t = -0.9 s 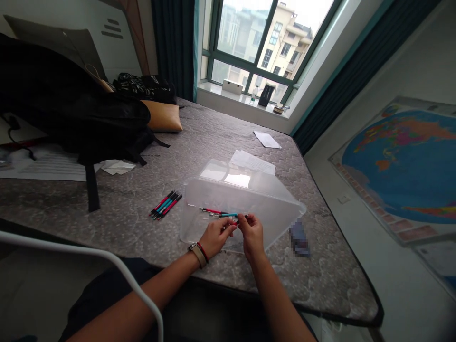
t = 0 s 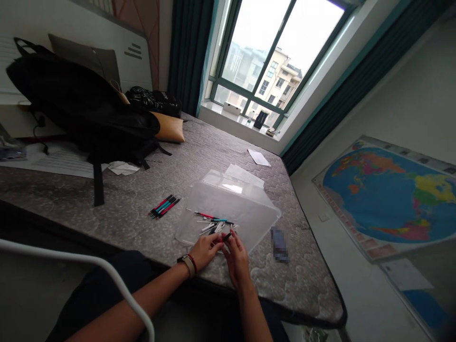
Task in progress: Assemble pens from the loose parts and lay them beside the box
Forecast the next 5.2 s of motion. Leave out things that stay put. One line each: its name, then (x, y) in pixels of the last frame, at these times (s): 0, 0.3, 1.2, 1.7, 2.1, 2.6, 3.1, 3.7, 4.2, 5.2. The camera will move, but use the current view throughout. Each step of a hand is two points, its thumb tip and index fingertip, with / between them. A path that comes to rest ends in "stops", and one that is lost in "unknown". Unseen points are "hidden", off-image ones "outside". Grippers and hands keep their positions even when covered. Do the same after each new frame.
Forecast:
red pen with black grip: (223, 238) (220, 259) (212, 271) (215, 239) (220, 229) (219, 240) (223, 250) (224, 251) (221, 241) (219, 241)
left hand: (224, 245)/(225, 247) (220, 266)/(222, 266) (214, 275)/(216, 276) (217, 245)/(215, 247) (223, 231)/(221, 235) (224, 236)/(223, 241) (230, 247)/(224, 249) (231, 251)/(227, 253) (222, 238)/(221, 240) (222, 240)/(220, 239)
right hand: (233, 241)/(230, 235) (226, 260)/(223, 254) (222, 265)/(213, 256) (222, 234)/(214, 228) (225, 220)/(221, 221) (224, 224)/(220, 224) (236, 221)/(233, 220) (227, 224)/(226, 222) (229, 228)/(226, 222) (224, 226)/(221, 225)

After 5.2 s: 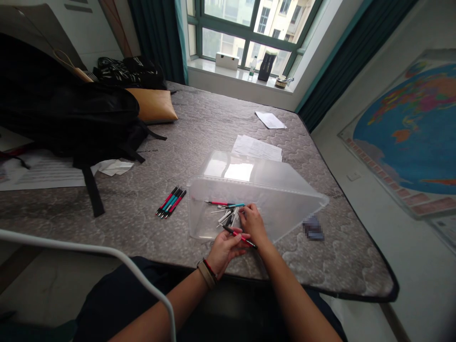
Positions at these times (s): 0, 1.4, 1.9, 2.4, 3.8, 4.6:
red pen with black grip: (240, 237) (231, 231) (234, 236) (234, 235) (227, 243) (225, 227)
left hand: (243, 236)/(240, 232) (239, 236)/(239, 236) (235, 228)/(238, 235) (236, 227)/(238, 233) (221, 221)/(231, 235) (228, 220)/(225, 221)
right hand: (242, 213)/(239, 212) (235, 219)/(230, 219) (235, 220)/(232, 217) (235, 220)/(232, 219) (255, 205)/(251, 206) (241, 212)/(240, 212)

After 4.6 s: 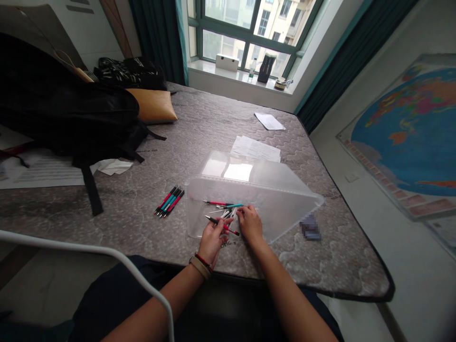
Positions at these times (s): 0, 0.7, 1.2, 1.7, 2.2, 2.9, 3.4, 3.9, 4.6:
red pen with black grip: (223, 226) (217, 217) (220, 217) stops
left hand: (226, 219)/(223, 220) (217, 214)/(220, 212) (218, 215)/(220, 215) (220, 217)/(222, 216) stops
right hand: (239, 212)/(238, 212) (240, 217)/(238, 214) (241, 217)/(240, 216) (244, 219)/(242, 218) (240, 218)/(237, 215) (244, 213)/(241, 222) stops

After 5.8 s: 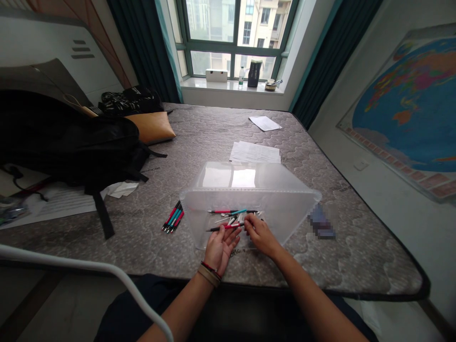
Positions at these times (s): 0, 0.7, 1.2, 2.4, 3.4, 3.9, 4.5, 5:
red pen with black grip: (226, 227) (226, 227) (225, 227) (208, 268) (171, 213) stops
left hand: (225, 225)/(228, 223) (226, 224)/(229, 223) (226, 226)/(230, 225) (213, 276)/(210, 258) (176, 211)/(172, 209) (171, 210)/(169, 208) (160, 212)/(161, 208) (231, 247)/(232, 235)
right hand: (246, 222)/(246, 227) (246, 220)/(249, 233) (244, 219)/(242, 229) (244, 247)/(247, 233) stops

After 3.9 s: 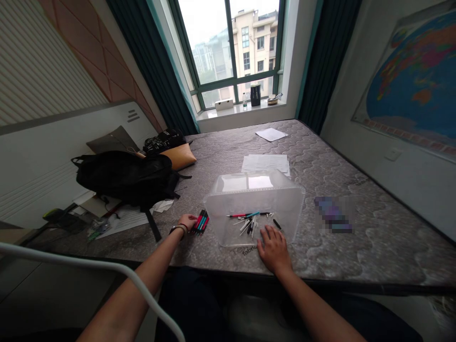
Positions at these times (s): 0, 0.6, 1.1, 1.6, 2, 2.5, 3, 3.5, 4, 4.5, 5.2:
white pen barrel: hidden hidden hidden (246, 225) (243, 225) (234, 227) (240, 227) (236, 224) (234, 222) (226, 222) (227, 220)
left hand: (198, 218)/(197, 218) (191, 217)/(191, 215) (246, 241)/(246, 231) (241, 229)/(243, 227) (238, 225)/(240, 223) (236, 220)/(240, 222) (243, 224)/(248, 230) (237, 221)/(242, 220) (239, 220)/(241, 220) (230, 214)/(234, 215) (230, 212)/(236, 213)
right hand: (261, 241)/(261, 231) (261, 241)/(261, 231) (260, 241)/(261, 231) (260, 241)/(260, 230) (260, 241)/(259, 231) (271, 245)/(267, 237) (254, 215)/(254, 214) (260, 224)/(260, 224) (249, 222)/(252, 224) (251, 231)/(249, 232) (246, 226)/(242, 226)

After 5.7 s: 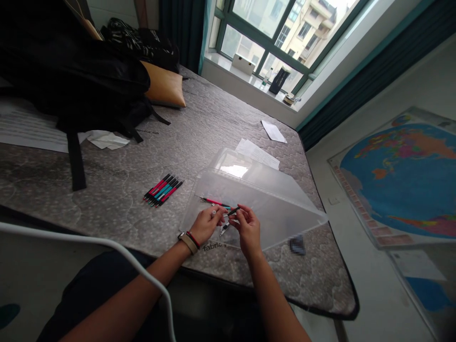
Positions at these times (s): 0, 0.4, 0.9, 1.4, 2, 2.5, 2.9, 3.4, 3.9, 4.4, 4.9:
white pen barrel: (214, 212) (220, 219) (213, 212) (212, 213) (211, 211) (217, 221) (214, 214) (212, 208) (225, 220) (227, 223) (229, 219)
left hand: (225, 210)/(229, 213) (229, 217)/(233, 218) (223, 209)/(224, 210) (222, 210)/(224, 209) (222, 209)/(223, 208) (228, 217)/(231, 219) (224, 210)/(227, 213) (221, 208)/(224, 211) (232, 222)/(233, 224) (231, 223)/(230, 232) (230, 222)/(229, 227)
right hand: (240, 211)/(239, 206) (240, 213)/(239, 208) (239, 224)/(239, 221) (224, 235)/(221, 235) (232, 220)/(230, 221) (252, 210)/(250, 207) (245, 221)/(244, 221) (244, 231)/(240, 231) (234, 220)/(234, 222) (232, 225)/(230, 219) (238, 221)/(236, 220)

